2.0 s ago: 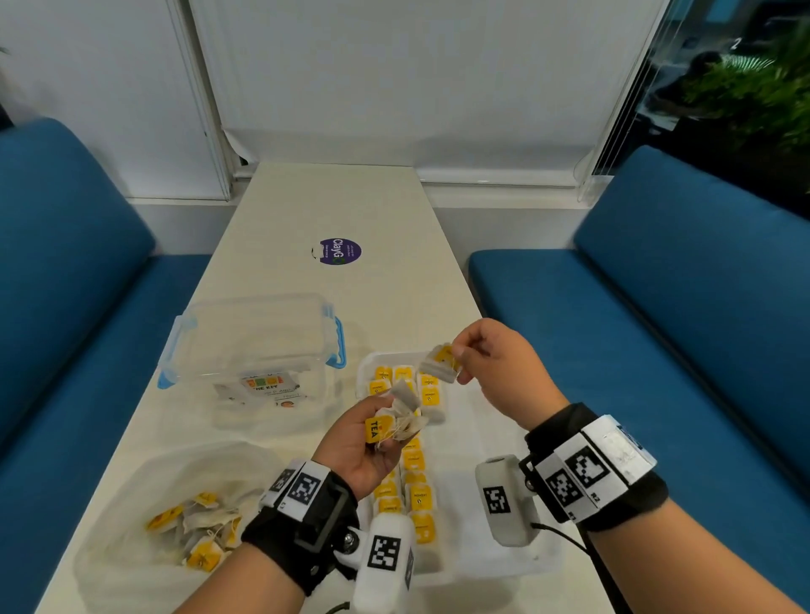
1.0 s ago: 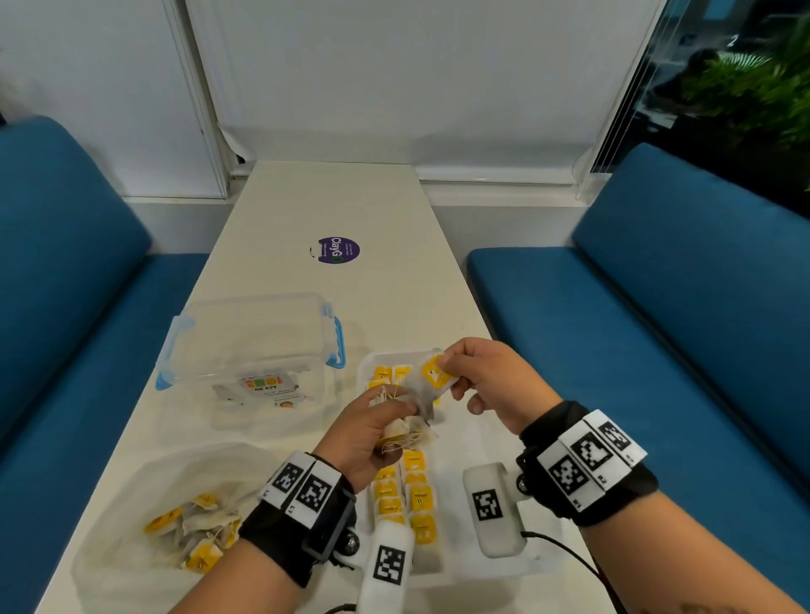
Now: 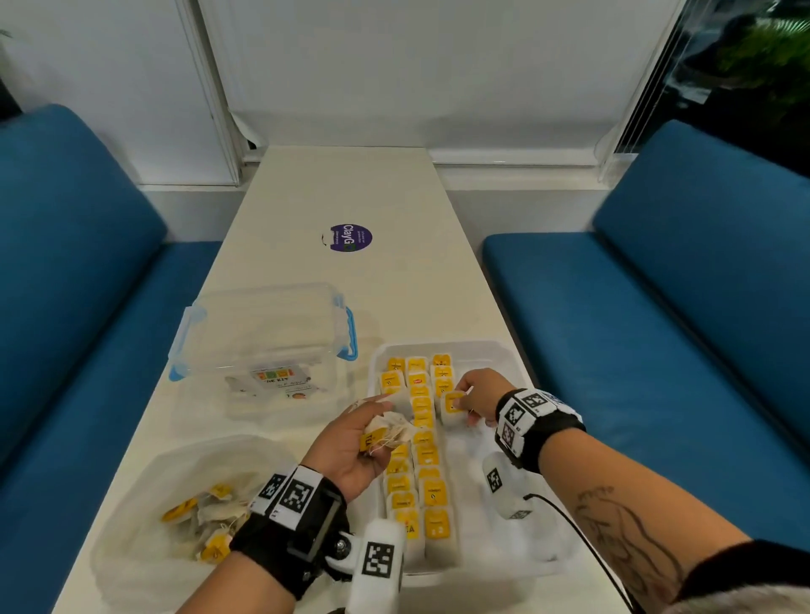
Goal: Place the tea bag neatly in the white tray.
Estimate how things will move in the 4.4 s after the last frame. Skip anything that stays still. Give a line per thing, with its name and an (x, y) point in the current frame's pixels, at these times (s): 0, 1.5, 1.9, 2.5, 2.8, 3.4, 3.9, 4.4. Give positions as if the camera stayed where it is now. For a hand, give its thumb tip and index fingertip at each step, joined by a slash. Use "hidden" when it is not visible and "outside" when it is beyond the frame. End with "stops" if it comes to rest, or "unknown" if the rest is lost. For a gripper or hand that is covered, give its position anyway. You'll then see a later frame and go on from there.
bunch of yellow-tagged tea bags: (386, 432) (396, 419) (405, 424) (429, 451) (420, 438) (386, 433) (379, 435) (379, 424)
tea bag with yellow tag: hidden (411, 391) (434, 385) (439, 400) (435, 396) (454, 411) (447, 416) hidden
left hand: (391, 408)/(394, 399) (406, 385)/(397, 388) (422, 391)/(421, 383) (434, 402)/(459, 402) (437, 406)/(439, 401) (397, 407)/(396, 392) (387, 411)/(390, 394) (391, 397)/(396, 371)
right hand: (455, 404)/(458, 398) (431, 404)/(423, 396) (437, 360)/(440, 367) (430, 365)/(429, 372) (436, 357)/(419, 362) (467, 404)/(469, 408) (451, 417)/(464, 430) (435, 434)/(416, 413)

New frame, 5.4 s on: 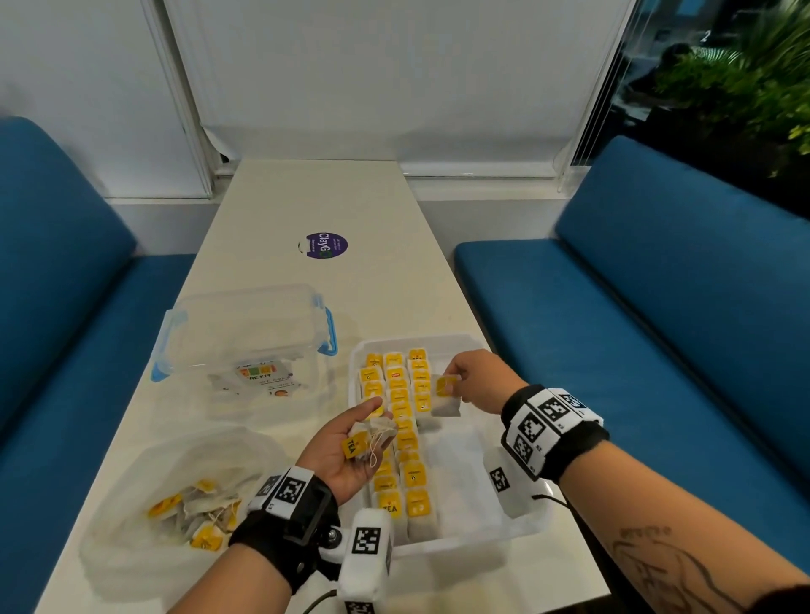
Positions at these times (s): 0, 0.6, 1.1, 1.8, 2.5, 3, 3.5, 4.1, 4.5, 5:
bunch of yellow-tagged tea bags: (370, 441) (351, 439) (359, 423) (364, 410) (393, 413) (384, 400) (375, 411) (360, 423) (364, 425) (397, 426)
tea bag with yellow tag: (445, 394) (431, 424) (428, 422) (428, 422) (428, 422) (428, 422) (428, 422) hidden hidden hidden
tea bag with yellow tag: hidden hidden (352, 427) (376, 409) (392, 374) (411, 350) (442, 393) (432, 436) stops
left hand: (381, 408)/(390, 402) (361, 404)/(374, 401) (364, 391)/(373, 390) (336, 367)/(377, 382) (401, 389)/(410, 385) (389, 381)/(398, 382) (384, 391)/(385, 388) (372, 405)/(372, 403) (374, 407)/(375, 405) (376, 373)/(413, 399)
right hand: (445, 383)/(445, 383) (438, 422)/(434, 408) (398, 402)/(395, 385) (381, 397)/(385, 393) (390, 360)/(385, 353) (416, 330)/(419, 339) (443, 383)/(438, 382) (436, 429)/(432, 424) (428, 400)/(430, 386) (386, 405)/(384, 373)

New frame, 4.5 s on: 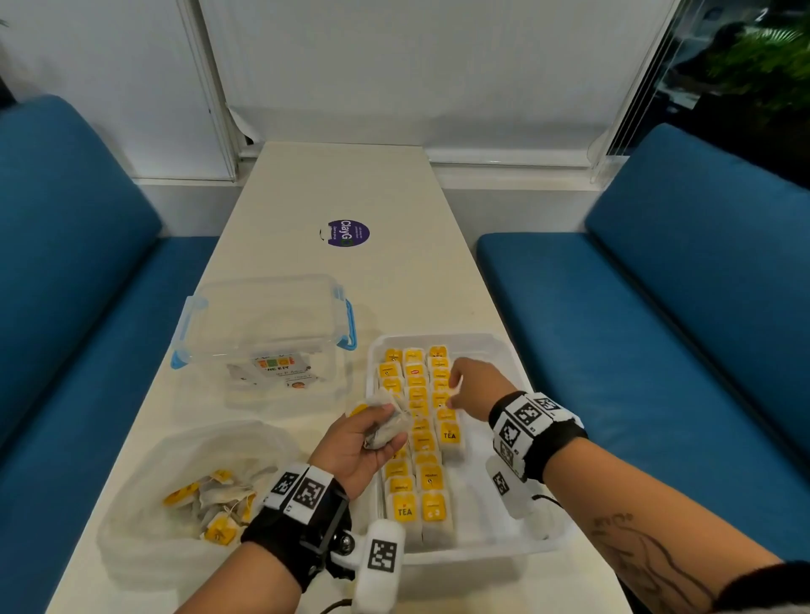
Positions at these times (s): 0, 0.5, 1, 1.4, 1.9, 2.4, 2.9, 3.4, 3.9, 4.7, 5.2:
bunch of yellow-tagged tea bags: (382, 425) (416, 430) (417, 429) (412, 439) (399, 432) (385, 423) (393, 429) (392, 438) (408, 438) hidden hidden
tea bag with yellow tag: hidden (410, 410) (423, 396) (446, 415) (468, 447) (447, 397) (464, 462) (456, 454) (457, 457) (457, 457) hidden
tea bag with yellow tag: hidden hidden hidden hidden hidden hidden hidden (394, 433) (430, 407) (463, 423) (461, 472)
left hand: (392, 407)/(394, 406) (397, 373)/(434, 402) (427, 406)/(424, 417) (424, 421)/(416, 430) (409, 411)/(404, 423) (390, 401)/(391, 414) (395, 409)/(398, 416) (386, 419)/(389, 425) (430, 398)/(421, 405) (409, 428)/(411, 406) (403, 452)/(412, 415)
right hand: (448, 401)/(451, 386) (406, 407)/(405, 373) (427, 401)/(414, 375) (433, 393)/(436, 394) (454, 427)/(444, 421) (466, 386)/(470, 386) (472, 437)/(465, 443) (454, 435)/(467, 432) (422, 402)/(420, 391) (475, 406)/(472, 412) (470, 452)/(466, 455)

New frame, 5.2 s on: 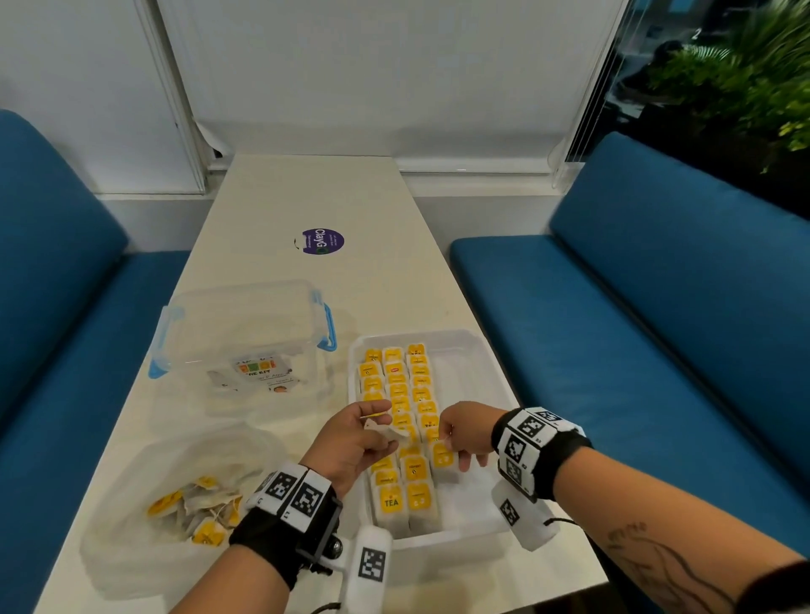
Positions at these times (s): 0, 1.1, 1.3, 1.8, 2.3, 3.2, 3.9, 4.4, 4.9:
tea bag with yellow tag: (387, 433) (404, 425) (408, 419) (447, 436) (454, 463) (441, 471) stops
translucent plastic bag: (181, 509) (181, 509) (181, 509) (181, 509) (181, 509) (181, 509) (255, 502) (216, 509) (210, 501)
left hand: (387, 444)/(393, 407) (411, 417)/(414, 408) (397, 410)/(399, 400) (361, 449)/(357, 399) (362, 453)/(351, 399) (364, 453)/(351, 401) (226, 425)/(236, 395) (142, 549)/(166, 476) (127, 555)/(155, 463)
right hand: (451, 441)/(447, 443) (418, 423)/(409, 419) (421, 405)/(417, 405) (454, 417)/(456, 427) (458, 447)/(456, 451) (444, 449)/(461, 453) (244, 434)/(236, 427) (203, 541)/(184, 501) (215, 548)/(197, 494)

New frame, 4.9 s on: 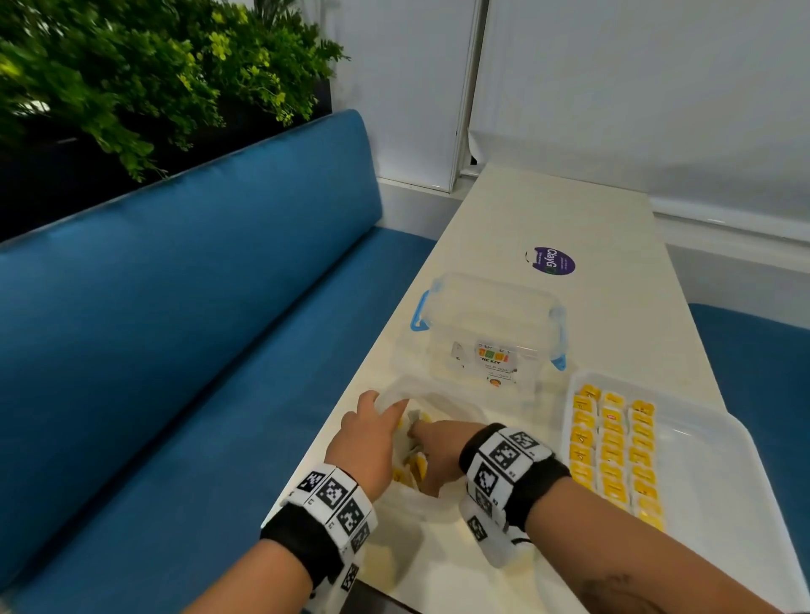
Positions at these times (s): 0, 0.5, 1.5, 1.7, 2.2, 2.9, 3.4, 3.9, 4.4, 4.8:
bunch of yellow-tagged tea bags: (411, 458) (418, 444) (448, 404) (479, 357) (610, 380) (667, 446) (635, 445) (600, 446) (590, 448) (589, 452)
tea bag with yellow tag: hidden hidden hidden hidden hidden hidden (689, 430) (706, 483) (662, 591) (655, 586)
left hand: (374, 451)/(406, 395) (385, 455)/(423, 406) (411, 442)/(415, 400) (410, 385)/(430, 369) (610, 329)/(644, 351) (676, 415)/(689, 431) (644, 414)/(658, 424) (607, 418)/(618, 418) (600, 424)/(605, 422) (599, 425)/(608, 423)
right hand: (427, 486)/(417, 435) (423, 460)/(426, 433) (448, 418)/(450, 395) (469, 367)/(483, 338) (594, 380)/(601, 357) (695, 442)/(712, 405) (681, 432)/(710, 436) (706, 477)/(716, 484) (669, 589)/(669, 596) (656, 582)/(670, 585)

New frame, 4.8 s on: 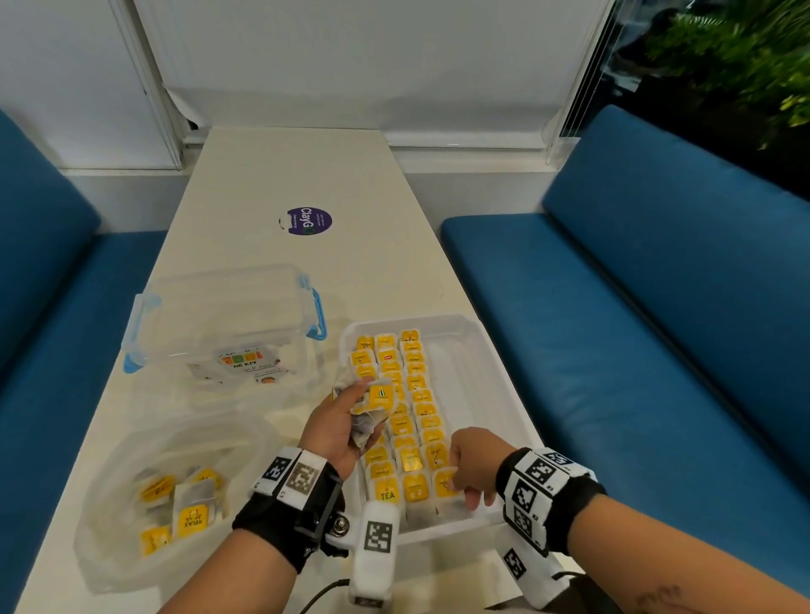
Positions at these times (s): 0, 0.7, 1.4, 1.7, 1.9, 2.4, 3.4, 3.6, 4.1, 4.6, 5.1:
bunch of yellow-tagged tea bags: (366, 408) (395, 397) (384, 393) (380, 383) (386, 387) (372, 392) (381, 396) (383, 397) (385, 400) (404, 422) (391, 389)
tea bag with yellow tag: (380, 396) (419, 383) (415, 384) (422, 371) (426, 371) (432, 331) (432, 342) (432, 341) hidden hidden hidden
tea bag with yellow tag: hidden hidden hidden hidden hidden hidden hidden hidden hidden (414, 355) (394, 371)
left hand: (365, 379)/(374, 371) (396, 356)/(419, 363) (393, 355)/(401, 371) (386, 350)/(404, 361) (390, 356)/(405, 367) (377, 359)/(394, 368) (384, 363)/(400, 371) (386, 364)/(403, 374) (391, 362)/(407, 374) (419, 382)/(429, 383) (397, 341)/(399, 354)
right hand: (448, 483)/(458, 479) (421, 360)/(427, 358) (412, 395)/(394, 375) (417, 375)/(400, 350) (423, 368)/(416, 365) (440, 323)/(439, 322) (443, 339)/(438, 340) (449, 338)/(446, 332) (422, 338)/(421, 328) (413, 349)/(420, 349) (412, 369)/(401, 369)

